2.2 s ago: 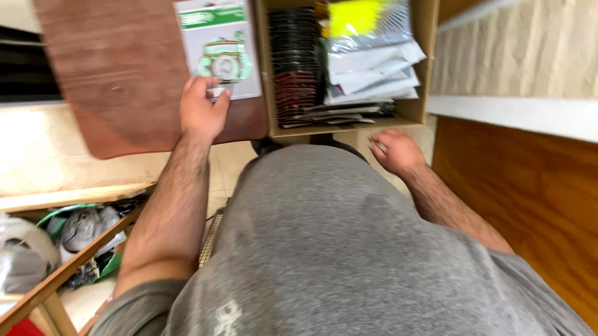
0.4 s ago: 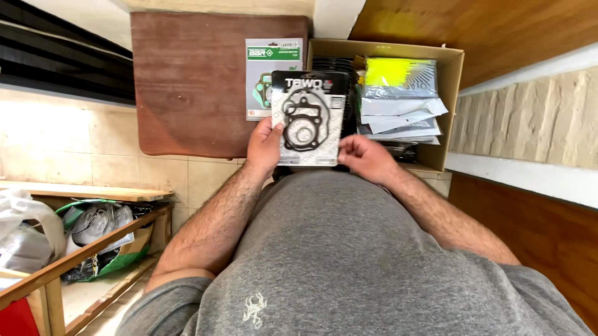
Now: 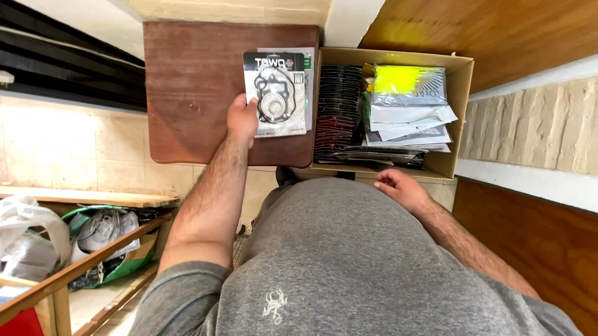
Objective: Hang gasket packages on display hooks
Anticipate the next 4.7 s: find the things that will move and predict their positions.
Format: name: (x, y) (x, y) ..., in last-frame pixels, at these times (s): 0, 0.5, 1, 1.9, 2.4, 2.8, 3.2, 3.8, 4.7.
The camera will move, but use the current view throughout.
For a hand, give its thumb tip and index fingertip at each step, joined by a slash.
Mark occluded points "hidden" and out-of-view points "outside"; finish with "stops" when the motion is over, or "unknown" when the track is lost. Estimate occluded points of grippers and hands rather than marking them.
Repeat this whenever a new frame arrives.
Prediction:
small TOWO gasket package: (276, 93) (305, 92) stops
small TOWO gasket package: hidden hidden (376, 158) (345, 130) (270, 88) stops
left hand: (255, 98)/(257, 98) (263, 99)/(254, 93) (301, 140)/(301, 135) (322, 139)/(322, 134) (253, 100)/(253, 101) (250, 98)/(243, 100) (310, 146)/(311, 140) (342, 163)/(340, 155) (349, 176)/(346, 158)
right hand: (376, 187)/(376, 178) (389, 184)/(395, 172) (378, 179)/(387, 167) (409, 166)/(412, 119) (396, 197)/(391, 189) (400, 191)/(399, 182) (407, 168)/(409, 155) (406, 172)/(406, 163) (403, 176)/(406, 171)

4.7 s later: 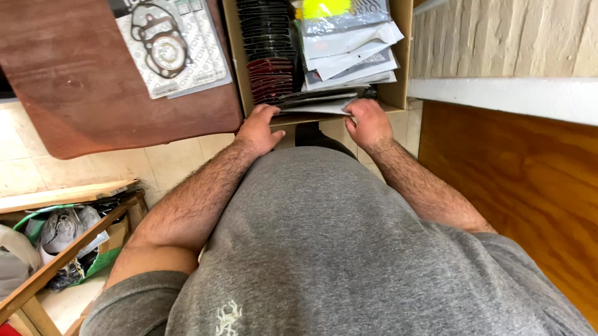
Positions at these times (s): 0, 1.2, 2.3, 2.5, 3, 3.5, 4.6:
large TOWO gasket package: (316, 106) (14, 55) (54, 52) (54, 52) (54, 52) (54, 52) hidden
large TOWO gasket package: hidden hidden hidden (316, 97) (315, 95) (309, 101) (1, 73)
left hand: (283, 132)/(278, 111) outside (250, 127)/(250, 114) (271, 126)/(268, 108) (281, 131)/(277, 110) (275, 129)/(269, 104) outside
right hand: (345, 119)/(347, 113) (288, 122)/(285, 122) (364, 97)/(370, 80) (368, 95)/(373, 88) (352, 105)/(353, 85) (349, 107)/(349, 105) (288, 149)/(283, 137)

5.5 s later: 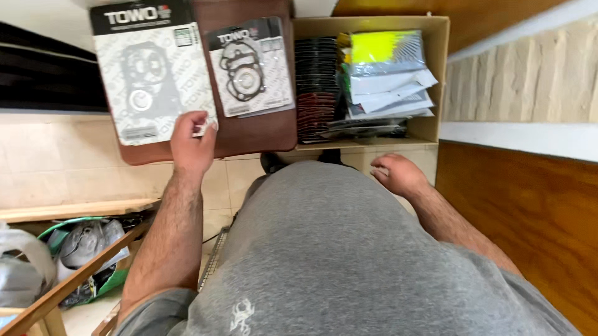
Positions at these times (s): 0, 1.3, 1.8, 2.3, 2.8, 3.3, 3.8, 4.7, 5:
large TOWO gasket package: hidden (381, 97) (219, 61) (153, 75) stops
large TOWO gasket package: hidden hidden hidden hidden (373, 128) (373, 128) (368, 127) (384, 101) (282, 66)
left hand: (211, 124)/(200, 112) (326, 132)/(316, 109) (196, 131)/(189, 125) (123, 120)/(110, 112) (165, 106)/(145, 94) (327, 141)/(331, 129) (328, 144)/(329, 131) (320, 129)/(318, 109) (230, 128)/(227, 123)
right hand: (375, 173)/(375, 168) (479, 84)/(486, 82) (406, 111)/(414, 91) (380, 135)/(381, 125) (413, 134)/(413, 129) (401, 138)/(407, 118) (403, 135)/(402, 120) (488, 74)/(491, 73) (392, 74)/(395, 52)

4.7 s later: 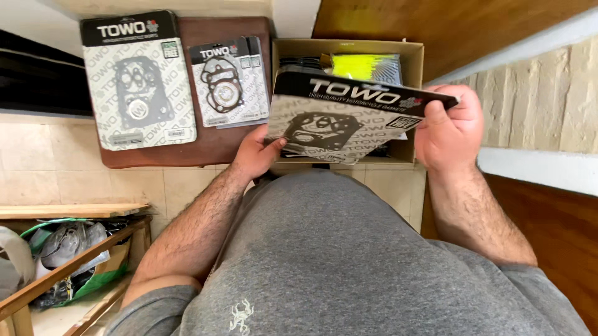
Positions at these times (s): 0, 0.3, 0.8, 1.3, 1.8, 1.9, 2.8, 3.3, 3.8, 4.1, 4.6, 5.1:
large TOWO gasket package: (344, 119) (261, 81) (145, 82) (143, 62) stops
large TOWO gasket package: hidden hidden hidden hidden (343, 142) (343, 144) (238, 93) (125, 93) (116, 94) (123, 91) (119, 107) (160, 151)
left hand: (288, 142)/(286, 124) (200, 137)/(199, 132) (97, 131)/(92, 123) (135, 124)/(120, 115) (286, 150)/(289, 141) (293, 150)/(295, 139) (208, 157)/(199, 148) (94, 134)/(85, 126) (103, 151)/(82, 142) (118, 155)/(106, 147) (134, 193)/(112, 167) (200, 226)/(186, 218)
right hand: (426, 101)/(431, 100) (342, 96)/(343, 77) (307, 167)/(306, 158) (323, 174)/(325, 168) (369, 151)/(374, 130) (372, 149)/(372, 145) (335, 99)/(331, 78) (276, 136)/(268, 127) (225, 150)/(218, 132) (197, 157)/(190, 129) (202, 145)/(197, 124) (199, 139)/(188, 131)

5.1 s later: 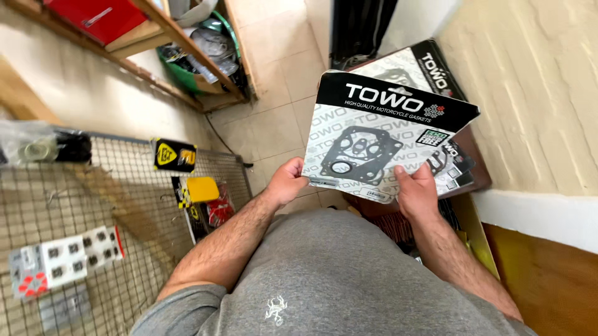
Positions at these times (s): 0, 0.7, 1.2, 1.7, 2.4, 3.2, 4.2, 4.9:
large TOWO gasket package: (402, 71) (402, 71) (402, 71) (402, 71) (402, 71) (402, 71) (402, 71) (392, 101)
large TOWO gasket package: (374, 138) (314, 200) (272, 272) (271, 292) (263, 294) (213, 307) (207, 312) (207, 312)
left hand: (306, 180)/(311, 167) (226, 291)/(235, 283) outside outside outside outside (316, 286)/(320, 279) (331, 255)/(333, 249)
right hand: (398, 169)/(402, 159) (325, 201)/(325, 192) (265, 266)/(267, 264) (251, 293)/(253, 285) (237, 296)/(246, 285) (277, 304)/(276, 296) (449, 164)/(457, 155) (430, 116)/(467, 105)

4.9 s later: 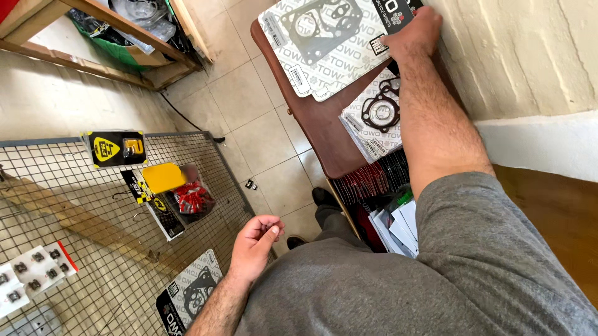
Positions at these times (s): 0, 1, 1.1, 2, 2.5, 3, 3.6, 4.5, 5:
large TOWO gasket package: (335, 33) (269, 212) (262, 223) (250, 299) (248, 299) (215, 299) (198, 290) stops
left hand: (275, 227)/(278, 220) (173, 250)/(175, 247) (160, 284)/(157, 282) outside outside outside outside (187, 313)/(196, 304) (207, 322)/(215, 318)
right hand: (375, 43)/(416, 20) (329, 177)/(338, 173) (315, 190)/(322, 182) (211, 298)/(209, 296) (216, 295)/(218, 293) (185, 318)/(181, 310) (248, 300)/(251, 289) (289, 274)/(289, 263) (297, 258)/(296, 247)

